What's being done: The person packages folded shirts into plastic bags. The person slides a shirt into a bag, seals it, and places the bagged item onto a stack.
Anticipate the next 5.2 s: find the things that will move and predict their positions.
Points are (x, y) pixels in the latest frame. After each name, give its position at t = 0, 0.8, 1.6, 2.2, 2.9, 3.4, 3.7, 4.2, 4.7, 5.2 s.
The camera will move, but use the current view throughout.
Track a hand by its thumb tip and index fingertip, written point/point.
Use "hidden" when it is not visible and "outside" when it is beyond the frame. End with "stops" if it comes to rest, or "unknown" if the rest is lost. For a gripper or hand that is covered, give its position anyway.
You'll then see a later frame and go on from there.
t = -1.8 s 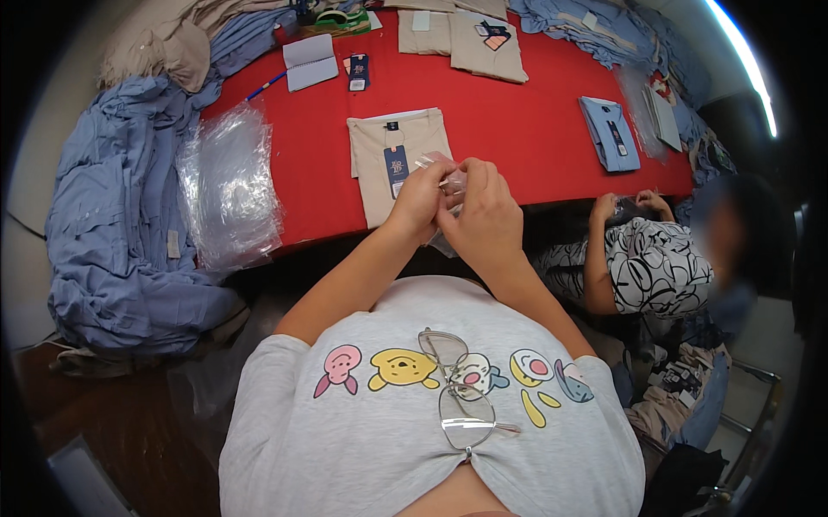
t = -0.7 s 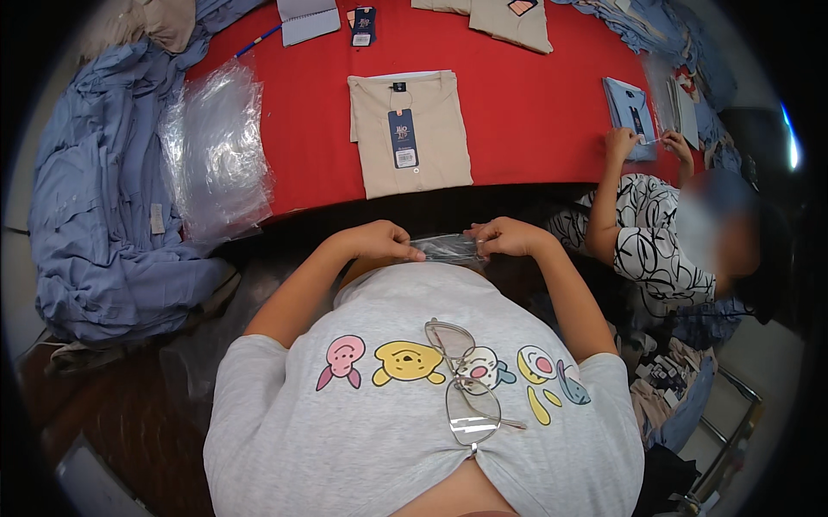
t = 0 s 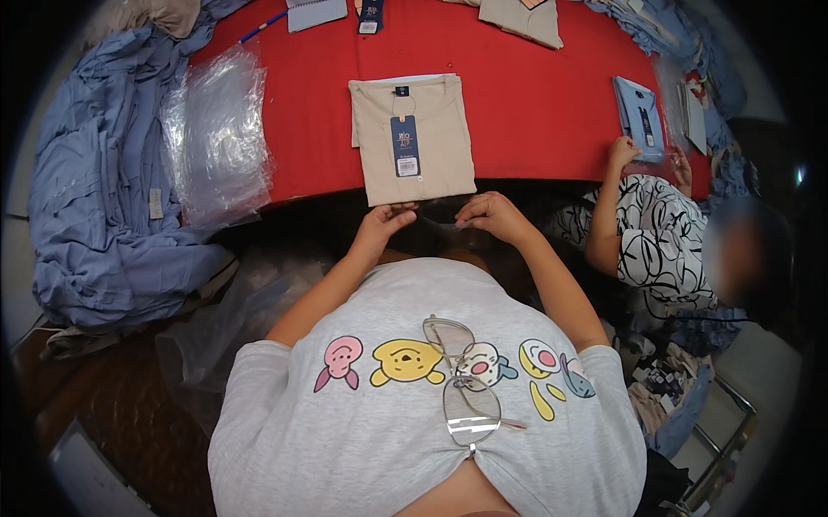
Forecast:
folded beige shirt with navy tag: (413, 137) (413, 137) (413, 137) (413, 137) (405, 117) (405, 113) (404, 114) (415, 113) (422, 109) (409, 108)
clear plastic bag: (437, 230) (440, 222) (424, 210) (420, 202) (416, 191) (411, 184) (408, 181) (405, 180) (414, 182) (410, 168)
left hand: (415, 218)/(410, 199) (406, 215)/(403, 210) (363, 190)/(361, 189) (365, 164)/(358, 161) (361, 138)/(361, 136) (361, 125)/(364, 121) (364, 126)/(368, 118) (422, 104)/(417, 76) (372, 156)/(366, 146) (364, 133)/(362, 129)
right hand: (469, 228)/(461, 223) (487, 172)/(485, 168) (467, 166)/(467, 160) (467, 155)/(468, 151) (462, 146)/(466, 142) (463, 137)/(468, 134) (459, 136)/(462, 131) (452, 143)/(458, 139) (461, 144)/(467, 140) (458, 124)/(459, 120)

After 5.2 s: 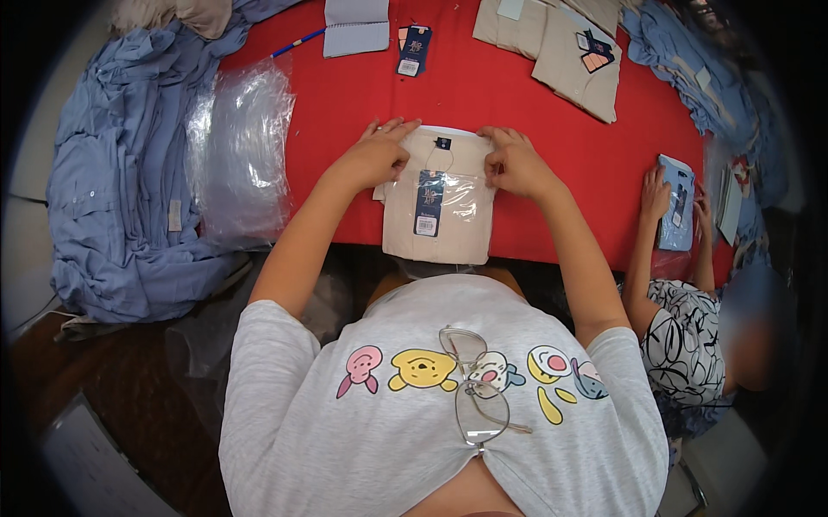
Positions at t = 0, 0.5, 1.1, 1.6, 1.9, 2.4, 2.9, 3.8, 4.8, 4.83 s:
folded beige shirt with navy tag: (439, 193) (437, 199) (443, 115) (434, 168) (434, 152) (439, 140) (443, 139) (451, 128) stops
clear plastic bag: (437, 221) (436, 207) (434, 142) (433, 152) (434, 137) (438, 127) (443, 127) (451, 138) stops
left hand: (394, 175)/(393, 172) (399, 128)/(397, 116) (379, 147)/(369, 109) (379, 224)/(390, 211) (438, 220)/(452, 174) (444, 198)/(445, 157) (448, 200)/(466, 161) (445, 205)/(441, 198) (388, 132)/(390, 137) (387, 130)/(388, 135)
right hand: (494, 181)/(496, 176) (497, 142)/(500, 136) (507, 150)/(507, 129) (500, 219)/(503, 205) (486, 215)/(486, 209) (499, 190)/(493, 188) (464, 202)/(454, 208) (406, 154)/(406, 133) (402, 162)/(405, 131) (400, 162)/(403, 132)

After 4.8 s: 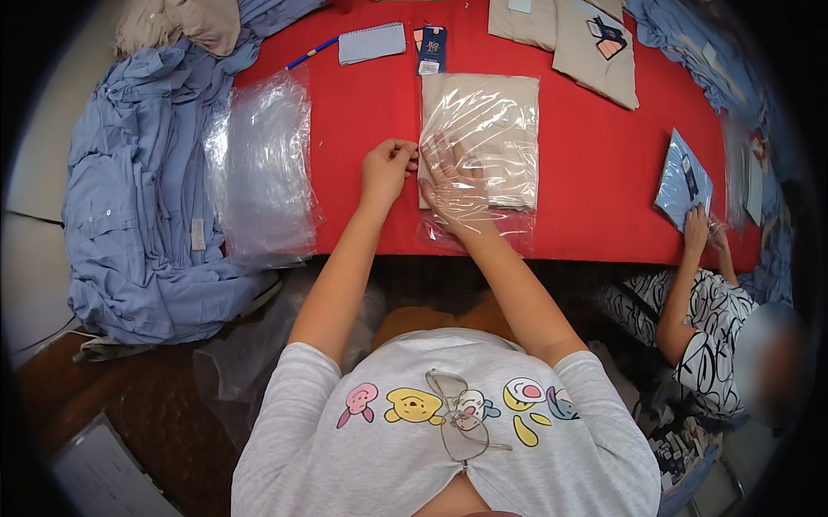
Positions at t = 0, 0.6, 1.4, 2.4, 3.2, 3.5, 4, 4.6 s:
folded beige shirt with navy tag: (480, 141) (475, 143) (484, 155) (484, 169) (487, 168) (487, 164) (486, 157) hidden
clear plastic bag: (480, 158) (477, 157) (487, 169) (481, 183) (484, 184) (483, 178) stops
left hand: (415, 143)/(417, 149) (420, 96)/(412, 89) (512, 112)/(514, 99) (509, 196)/(528, 168) (514, 212)/(530, 178) unknown
right hand: (430, 178)/(431, 145) (425, 193)/(426, 154) (479, 264)/(499, 230) (519, 262)/(531, 265) (509, 276)/(517, 259) (513, 271)/(519, 256) (518, 268)/(522, 266) (513, 285)/(523, 275)

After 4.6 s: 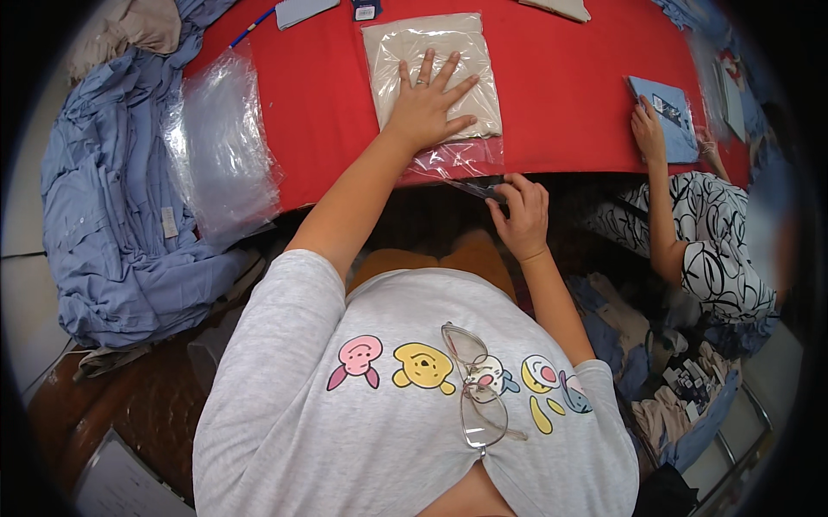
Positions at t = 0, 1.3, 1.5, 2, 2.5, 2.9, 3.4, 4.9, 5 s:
clear plastic bag: (436, 96) (433, 95) (432, 93) (429, 96) (430, 99) (431, 89) (430, 82) (431, 74) (426, 82)
right hand: (489, 200)/(497, 186) (442, 199)/(434, 187) (442, 203)/(434, 189) (457, 207)/(434, 184) (490, 166)/(463, 140) (492, 143)/(487, 132) (482, 95)/(495, 109) (454, 23)/(464, 21) (444, 27)/(453, 25)

